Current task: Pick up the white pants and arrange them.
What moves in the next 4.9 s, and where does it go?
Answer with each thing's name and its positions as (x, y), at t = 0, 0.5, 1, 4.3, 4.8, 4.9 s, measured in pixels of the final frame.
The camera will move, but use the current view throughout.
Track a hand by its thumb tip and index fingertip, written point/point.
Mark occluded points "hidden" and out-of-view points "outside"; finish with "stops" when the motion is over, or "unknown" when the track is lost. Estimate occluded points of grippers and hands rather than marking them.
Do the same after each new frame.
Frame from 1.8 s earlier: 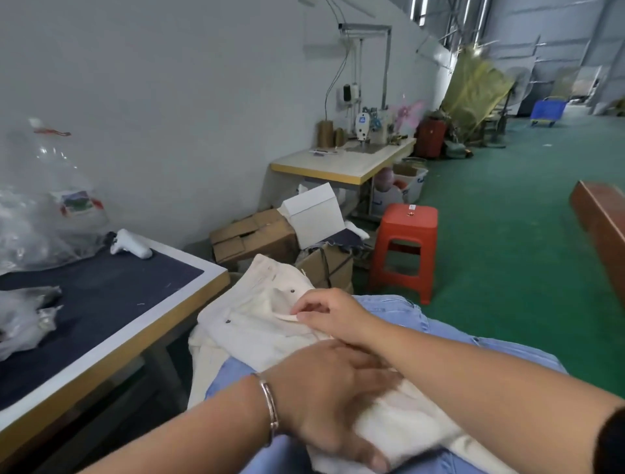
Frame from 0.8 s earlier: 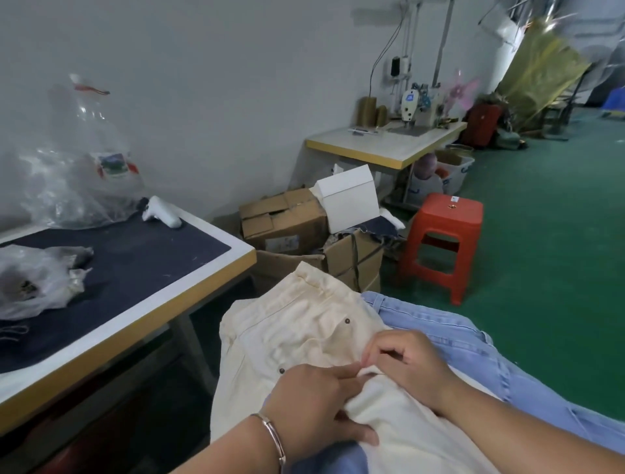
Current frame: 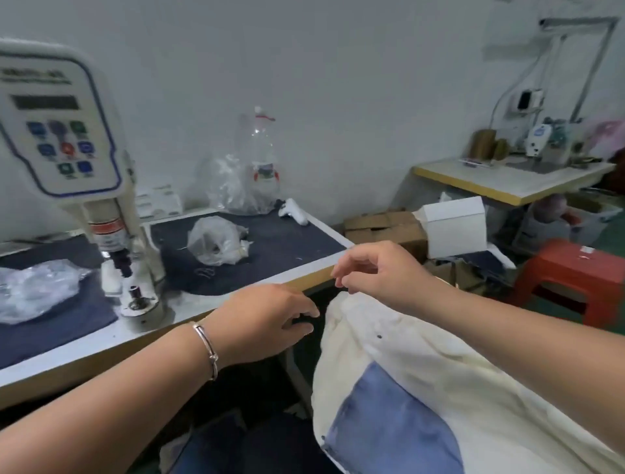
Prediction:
left hand: (313, 322)/(322, 312) outside unknown
right hand: (343, 278)/(333, 282) outside outside unknown

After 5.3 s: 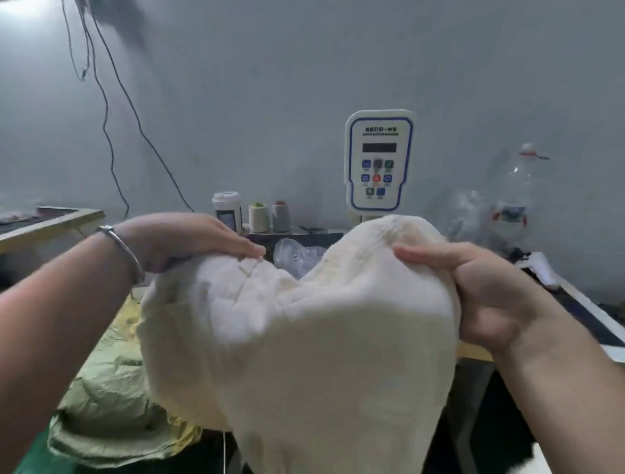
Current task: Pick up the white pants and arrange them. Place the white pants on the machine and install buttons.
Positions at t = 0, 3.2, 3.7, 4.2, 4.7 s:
white pants: (322, 342) (189, 331) (253, 330) (302, 362) (300, 325)
left hand: (264, 260)/(250, 282) (183, 279)/(237, 228) (250, 284)/(253, 265) (261, 319)/(282, 313) (284, 273)/(277, 282)
right hand: (395, 255)/(360, 257) (258, 346)/(272, 358) (268, 282)/(278, 270) (334, 307)/(349, 309) (453, 286)/(440, 280)

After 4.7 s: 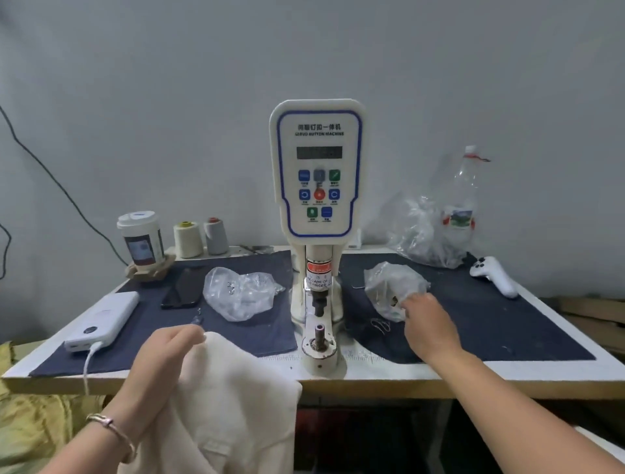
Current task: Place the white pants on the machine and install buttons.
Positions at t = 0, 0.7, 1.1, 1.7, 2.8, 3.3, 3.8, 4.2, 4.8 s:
white pants: (229, 410) (243, 404) (239, 417) (240, 418) (245, 417) (242, 419) (243, 422) (244, 423) (242, 412)
small metal button cap: hidden hidden hidden hidden (396, 305) (326, 317) (322, 315) (323, 314) hidden
left hand: (202, 334)/(192, 349) (244, 320)/(223, 338) (242, 321)/(221, 338) (242, 326)/(222, 342) (241, 327)/(222, 342) (241, 326)/(223, 341) (242, 325)/(223, 340) (241, 325)/(222, 341) (235, 323)/(215, 331)
right hand: (418, 314)/(402, 306) (395, 304)/(392, 305) (399, 303)/(398, 306) (399, 303)/(396, 305) (398, 303)/(398, 308) (318, 323)/(324, 327) (320, 319)/(316, 322) (320, 323)/(315, 321) (302, 334)/(290, 332)

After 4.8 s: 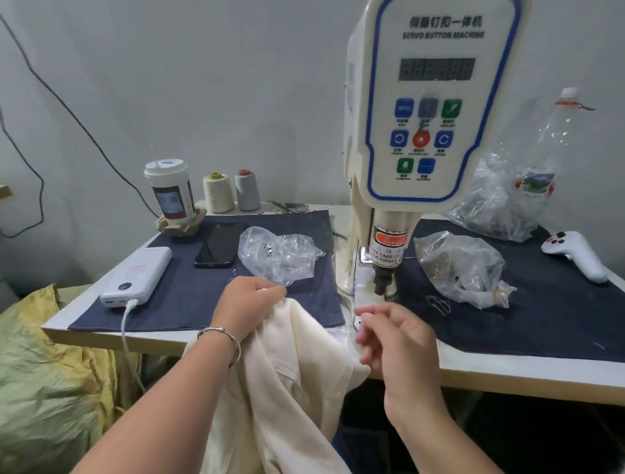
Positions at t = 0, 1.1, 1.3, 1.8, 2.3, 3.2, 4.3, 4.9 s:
white pants: (288, 386) (275, 364) (274, 362) (272, 364) (269, 386) (284, 389) (304, 418) outside
small metal rivet pin: hidden hidden hidden hidden (256, 241) (377, 302) hidden hidden
left hand: (278, 291)/(258, 299) (279, 289)/(267, 305) (278, 290)/(267, 306) (279, 290)/(266, 305) (271, 292)/(269, 309) (282, 290)/(261, 302) (325, 326)/(329, 339) (364, 398)/(355, 387)
right hand: (363, 314)/(352, 312) (277, 259)/(280, 240) (278, 253)/(276, 243) (279, 249)/(280, 240) (261, 237)/(260, 241) (380, 298)/(384, 298) (341, 374)/(332, 320) (424, 419)/(406, 378)

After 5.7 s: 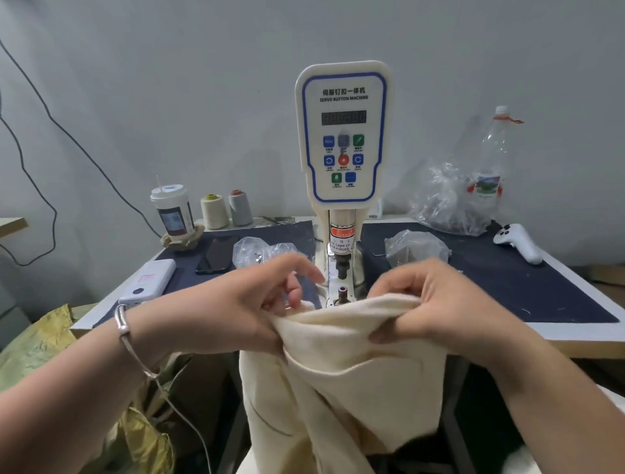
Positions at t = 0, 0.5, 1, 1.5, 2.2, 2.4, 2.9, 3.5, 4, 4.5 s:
white pants: (337, 381) (346, 342) (350, 368) (359, 379) (347, 343) stops
left hand: (294, 348)/(329, 291) (283, 307)/(306, 279) (295, 362)/(297, 372) (318, 322)/(325, 328) (316, 291)/(318, 287) (308, 280)/(309, 293) (309, 275)/(296, 293) (302, 282)/(310, 284) (311, 275)/(299, 290) (321, 278)/(305, 288)
right hand: (371, 344)/(363, 323) (391, 323)/(357, 255) (420, 295)/(401, 294) (395, 330)/(378, 327) (385, 282)/(380, 276) (387, 286)/(386, 282) (384, 282)/(385, 278) (378, 283)/(368, 284) (382, 267)/(404, 291) (383, 279)/(402, 287)

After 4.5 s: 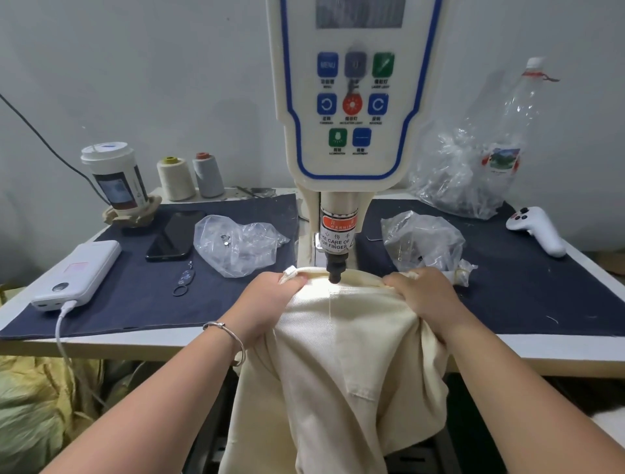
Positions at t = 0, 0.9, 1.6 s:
left hand: (306, 275)/(285, 290) (301, 290)/(289, 288) (301, 293)/(283, 292)

